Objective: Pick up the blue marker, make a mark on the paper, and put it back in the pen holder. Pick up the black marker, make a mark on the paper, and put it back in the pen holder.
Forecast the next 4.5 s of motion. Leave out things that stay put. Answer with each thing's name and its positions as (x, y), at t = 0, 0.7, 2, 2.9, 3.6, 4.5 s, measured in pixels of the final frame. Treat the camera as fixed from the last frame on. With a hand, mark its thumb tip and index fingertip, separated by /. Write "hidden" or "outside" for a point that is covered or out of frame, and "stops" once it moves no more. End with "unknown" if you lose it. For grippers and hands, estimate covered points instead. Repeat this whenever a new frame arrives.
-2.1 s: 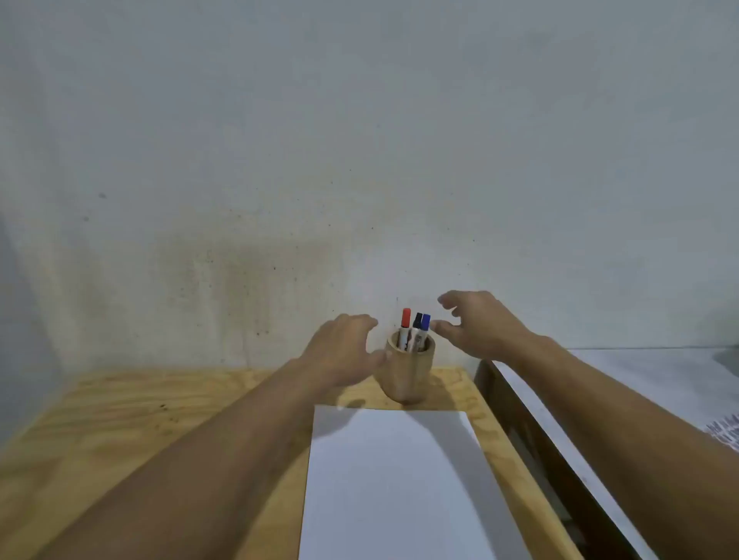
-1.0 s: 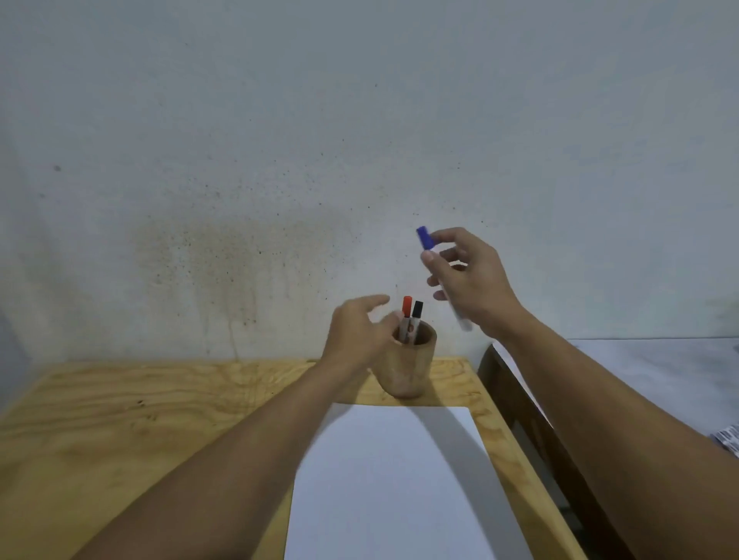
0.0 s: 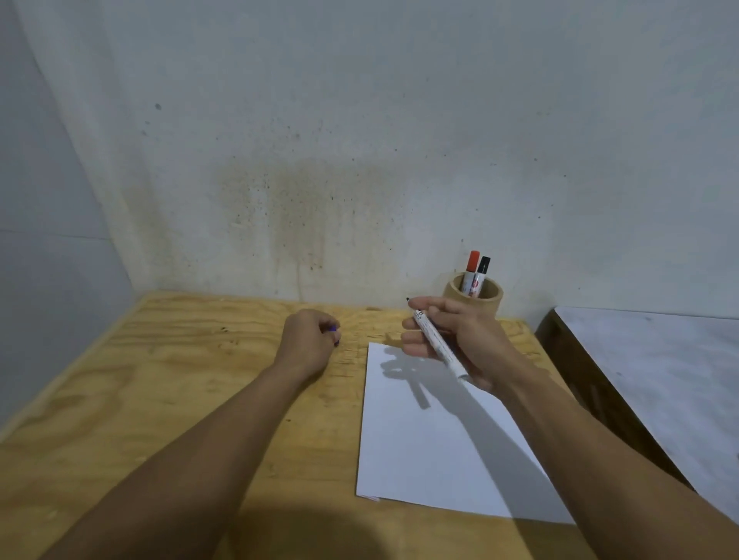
white marker with blue cap: (439, 342) (420, 315) (421, 322) (439, 303) (528, 234) (493, 286)
blue marker cap: (335, 331) (335, 336) (335, 336) (382, 313) hidden hidden
left hand: (334, 332)/(337, 326) (379, 382)/(369, 365) (351, 345)/(340, 322) (374, 314)/(380, 314) (444, 293)/(442, 277) (451, 311)/(462, 282)
right hand: (428, 315)/(409, 309) (384, 336)/(390, 332) (385, 336)/(392, 330) (403, 305)/(407, 305) (521, 252)/(520, 256) (480, 274)/(487, 277)

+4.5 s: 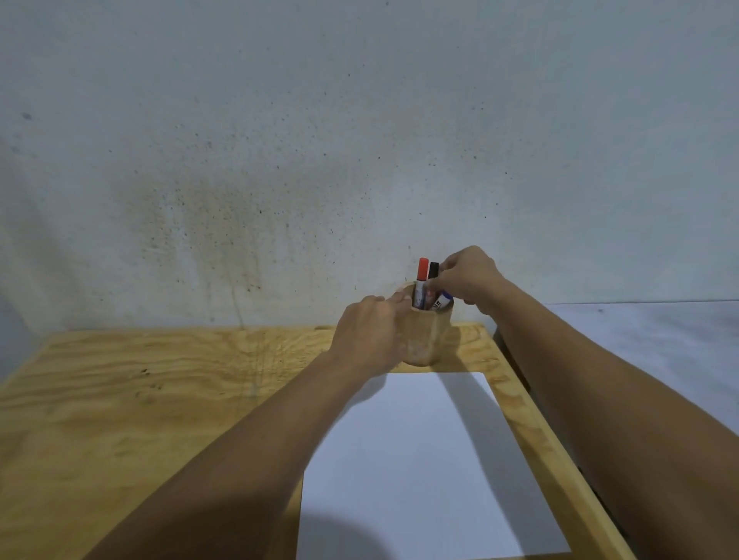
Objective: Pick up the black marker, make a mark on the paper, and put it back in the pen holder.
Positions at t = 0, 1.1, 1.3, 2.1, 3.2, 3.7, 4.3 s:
white marker with black cap: (431, 289) (351, 327) (389, 361) (361, 342) (353, 356) (367, 351) (362, 309)
black marker cap: (433, 270) (305, 312) (297, 324) (270, 368) (270, 368) (279, 356) (293, 337)
left hand: (400, 327)/(410, 293) (301, 308)/(301, 311) (278, 360)/(275, 362) (324, 418)/(315, 396) (322, 416)/(313, 384) (308, 397)/(296, 375) (294, 347)/(294, 335)
right hand: (430, 282)/(438, 285) (360, 329)/(365, 321) (374, 318)/(357, 326) (326, 360)/(339, 357) (324, 371)/(332, 371) (334, 356)/(345, 356) (339, 310)/(344, 314)

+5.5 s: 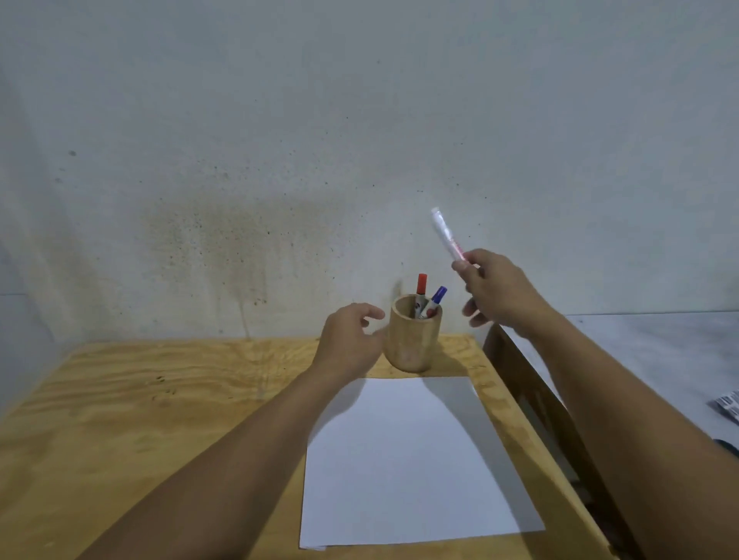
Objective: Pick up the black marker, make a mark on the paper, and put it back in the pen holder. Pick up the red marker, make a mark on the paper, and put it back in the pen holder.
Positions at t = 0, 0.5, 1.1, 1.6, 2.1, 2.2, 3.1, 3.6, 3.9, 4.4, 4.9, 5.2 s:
white marker with black cap: (454, 247) (432, 308) stops
gray marker with red cap: (420, 299) (420, 299) (414, 279) (387, 290) (355, 334) (360, 334) (360, 350) (355, 359) (355, 358) (354, 359) (367, 345) (366, 336)
red marker cap: (421, 284) (421, 284) (423, 248) (369, 282) (305, 337) (286, 355) (268, 369) stops
left hand: (385, 327)/(381, 313) (385, 344)/(396, 317) (379, 348)/(398, 310) (361, 290)/(361, 270) (301, 326)/(304, 335) (286, 344)/(286, 355) (325, 414)/(314, 399) (324, 410)/(313, 388) (324, 411)/(313, 391) (324, 411)/(313, 389) (306, 375)/(289, 357) (280, 370)/(281, 361)
right hand: (457, 263)/(457, 266) (432, 293)/(432, 287) (414, 261)/(420, 257) (385, 286)/(388, 290) (352, 337)/(353, 331) (363, 332)/(359, 328) (326, 372)/(331, 367) (324, 377)/(332, 376) (323, 378)/(332, 377) (322, 381)/(327, 379) (332, 360)/(341, 355) (341, 346)/(344, 340)

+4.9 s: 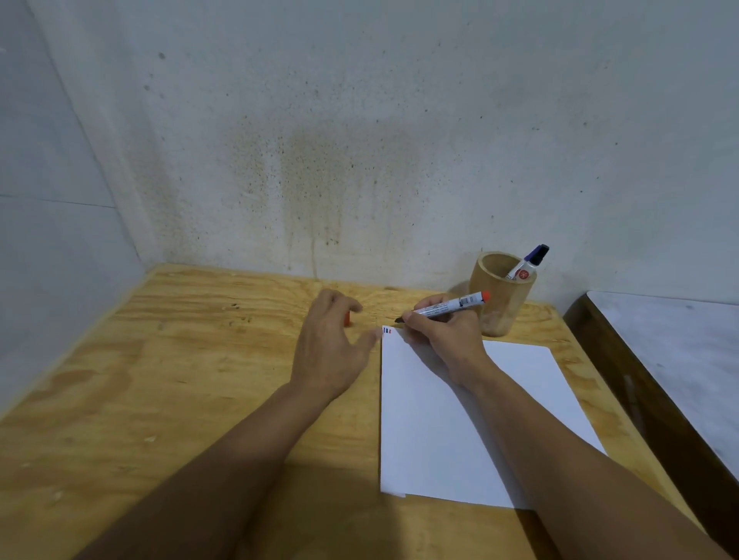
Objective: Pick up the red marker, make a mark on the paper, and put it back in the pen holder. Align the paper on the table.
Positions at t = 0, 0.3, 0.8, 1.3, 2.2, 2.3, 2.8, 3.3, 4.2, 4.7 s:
gray marker with red cap: (446, 307) (447, 297) (462, 277) (502, 270) (528, 246) (520, 252) (500, 267) (500, 268) (518, 273) (518, 273)
red marker cap: (348, 318) (344, 314) (400, 290) (444, 281) (488, 258) (492, 255) (511, 245) (509, 251) (529, 256) (529, 256)
white sheet of paper: (478, 408) (478, 408) (478, 408) (478, 408) (478, 408) (478, 408) (478, 408) (478, 408) (472, 419) (474, 429)
left hand: (381, 329)/(364, 309) (350, 320)/(351, 312) (393, 295)/(398, 288) (435, 285)/(435, 280) (470, 314)/(484, 276) (470, 314)/(484, 276) (462, 315)/(484, 275) (468, 322)/(484, 273) (397, 449)/(359, 363) (385, 520)/(344, 406)
right hand: (405, 318)/(414, 314) (418, 304)/(420, 299) (430, 275)/(433, 279) (470, 270)/(465, 279) (558, 225)/(544, 225) (545, 226)/(530, 217) (493, 245)/(505, 240) (513, 235)/(516, 225) (520, 446)/(527, 398) (566, 468)/(553, 458)

